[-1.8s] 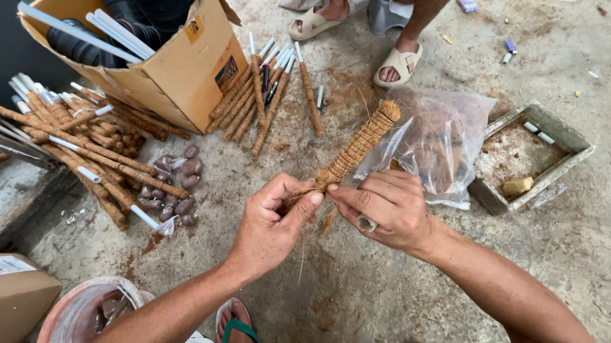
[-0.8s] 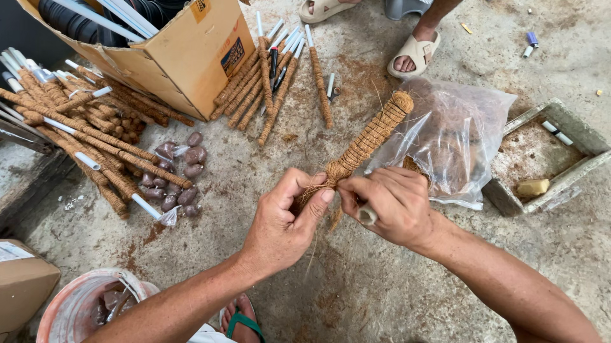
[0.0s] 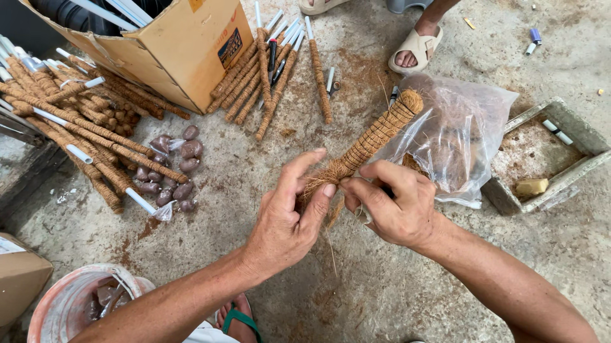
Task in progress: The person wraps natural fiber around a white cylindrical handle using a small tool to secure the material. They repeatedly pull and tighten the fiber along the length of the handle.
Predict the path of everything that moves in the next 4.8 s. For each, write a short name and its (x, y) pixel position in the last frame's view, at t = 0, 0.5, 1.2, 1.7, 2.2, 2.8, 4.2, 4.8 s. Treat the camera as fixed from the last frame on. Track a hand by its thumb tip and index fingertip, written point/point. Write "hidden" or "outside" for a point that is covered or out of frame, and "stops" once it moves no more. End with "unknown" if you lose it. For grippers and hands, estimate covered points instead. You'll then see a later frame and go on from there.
small tube spool of thread: (368, 215) (369, 207) (375, 202) (374, 205) (378, 200) (382, 195) (407, 204) (381, 211)
left hand: (328, 189)/(318, 150) (336, 193)/(329, 179) (332, 187)/(324, 190) (332, 186)/(316, 193) (332, 184)/(320, 180) (331, 189)/(346, 163) (335, 174)/(343, 164) (337, 177)/(342, 166)
right hand: (344, 187)/(353, 179) (350, 188)/(357, 179) (348, 182)/(355, 171) (350, 186)/(348, 173) (348, 183)/(354, 164) (356, 185)/(370, 142) (368, 205)/(377, 171) (353, 180)/(359, 176)

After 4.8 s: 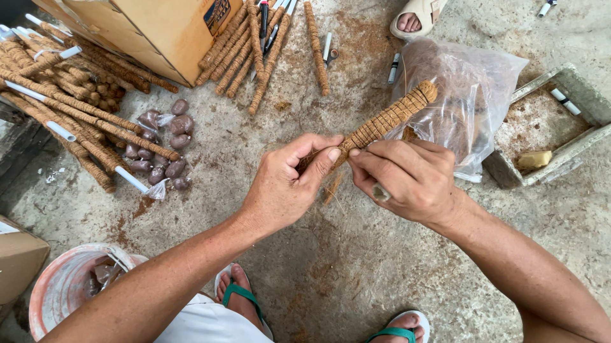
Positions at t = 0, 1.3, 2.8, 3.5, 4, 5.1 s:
white pipe wrapped in coir fiber: (347, 146) (324, 117) (336, 134) (274, 87) (233, 68) (272, 157)
small tube spool of thread: (382, 192) (408, 168) (373, 194) (364, 178) (363, 187) (422, 163)
left hand: (335, 156)/(340, 144) (313, 126)/(315, 129) (325, 137)/(328, 142) (265, 89)/(271, 93) (225, 65)/(230, 72) (308, 159)/(304, 159)
right hand: (352, 159)/(358, 155) (372, 151)/(385, 148) (348, 170)/(349, 158) (337, 181)/(332, 160) (343, 188)/(340, 177) (398, 156)/(396, 141)

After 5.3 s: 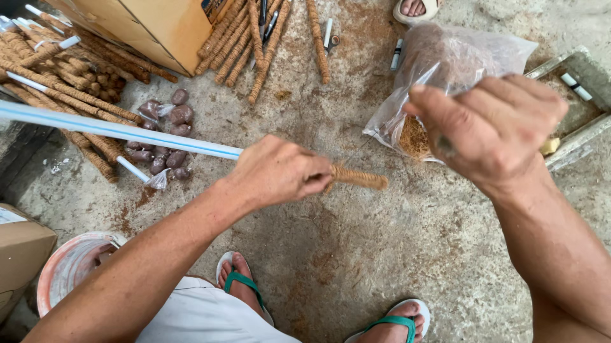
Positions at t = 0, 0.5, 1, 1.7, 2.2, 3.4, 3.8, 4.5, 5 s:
white pipe wrapped in coir fiber: (282, 161) (307, 178) (312, 183) (314, 175) (307, 130) (297, 172) (311, 179) (276, 99) (272, 101)
small tube spool of thread: (446, 146) (455, 83) (443, 86) (393, 127) (381, 145) (425, 133) (395, 132) (363, 174) (337, 216)
left hand: (324, 173)/(315, 177) (351, 208)/(346, 200) (359, 213)/(363, 196) (358, 196)/(362, 168) (324, 133)/(328, 118) (353, 187)/(353, 170) (361, 202)/(364, 176) (295, 94)/(291, 87) (292, 93)/(289, 93)
right hand: (414, 112)/(420, 90) (426, 62)/(427, 69) (409, 71)/(411, 76) (370, 132)/(374, 133) (364, 149)/(365, 153) (391, 112)/(393, 111) (369, 137)/(368, 141) (338, 165)/(344, 140) (323, 198)/(342, 199)

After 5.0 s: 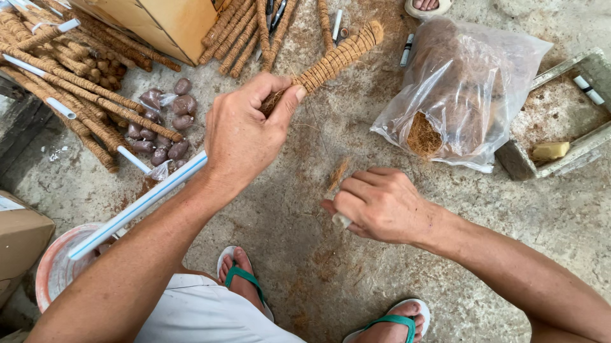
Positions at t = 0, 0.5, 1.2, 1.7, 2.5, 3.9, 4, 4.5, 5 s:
white pipe wrapped in coir fiber: (277, 98) (291, 145) (320, 184) (329, 175) (303, 101) (293, 151) (299, 158) (320, 180) (340, 119)
small tube spool of thread: (342, 219) (384, 241) (448, 94) (401, 118) (389, 145) (367, 233) (388, 217) (433, 134) (411, 143)
left hand: (298, 91)/(294, 91) (323, 136)/(326, 141) (368, 198)/(368, 186) (363, 186)/(381, 163) (315, 107)/(310, 96) (332, 154)/(326, 148) (331, 162)/(340, 163) (337, 203)/(356, 197) (353, 128)/(333, 130)
right hand: (327, 200)/(347, 202) (346, 190)/(372, 205) (395, 106)/(430, 111) (371, 136)/(396, 143) (361, 148)/(375, 163) (355, 198)/(377, 201) (359, 178)/(380, 183) (393, 151)/(418, 143) (371, 131)/(386, 142)

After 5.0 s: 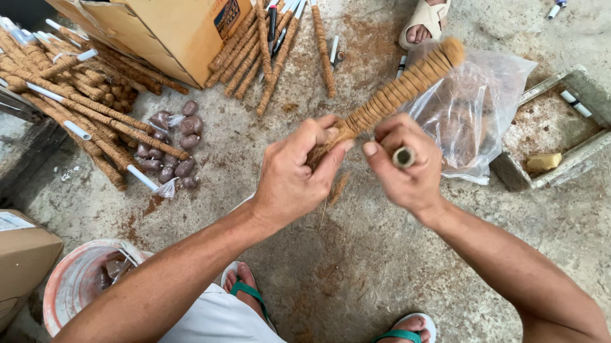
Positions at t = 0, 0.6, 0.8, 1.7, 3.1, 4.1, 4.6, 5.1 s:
white pipe wrapped in coir fiber: (336, 134) (341, 122) (349, 126) (347, 155) (358, 161) (345, 154) (320, 118) (308, 106)
small tube spool of thread: (404, 157) (403, 126) (409, 128) (394, 162) (413, 150) (410, 140) (406, 174) (383, 209)
left hand: (348, 143)/(330, 145) (346, 136)/(335, 131) (355, 146)/(343, 133) (354, 175)/(368, 145) (355, 166)/(364, 190) (365, 173)/(363, 180) (330, 137)/(327, 143) (317, 122)/(311, 109)
right hand: (367, 146)/(381, 156) (371, 127)/(383, 134) (374, 124)/(381, 140) (355, 168)/(353, 155) (378, 164)/(365, 147) (390, 151)/(389, 146) (369, 178)/(395, 190) (362, 192)/(385, 206)

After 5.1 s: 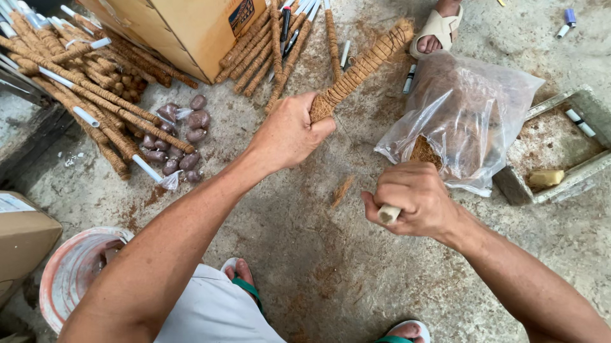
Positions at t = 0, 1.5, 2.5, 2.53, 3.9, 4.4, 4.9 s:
white pipe wrapped in coir fiber: (320, 107) (328, 113) (315, 160) (316, 163) (345, 144) (352, 144) (364, 155)
small tube spool of thread: (389, 212) (396, 219) (397, 241) (398, 238) (413, 170) (401, 206) (424, 160)
left hand: (328, 124)/(322, 111) (341, 128)/(323, 129) (346, 162)/(347, 152) (347, 165)/(348, 156) (359, 153)/(341, 140) (364, 154)/(355, 121) (378, 165)/(362, 143)
right hand: (369, 195)/(390, 210) (374, 203)/(395, 217) (377, 193)/(400, 208) (378, 190)/(401, 205) (382, 169)/(396, 177) (375, 183)/(397, 188) (396, 153)/(383, 141)

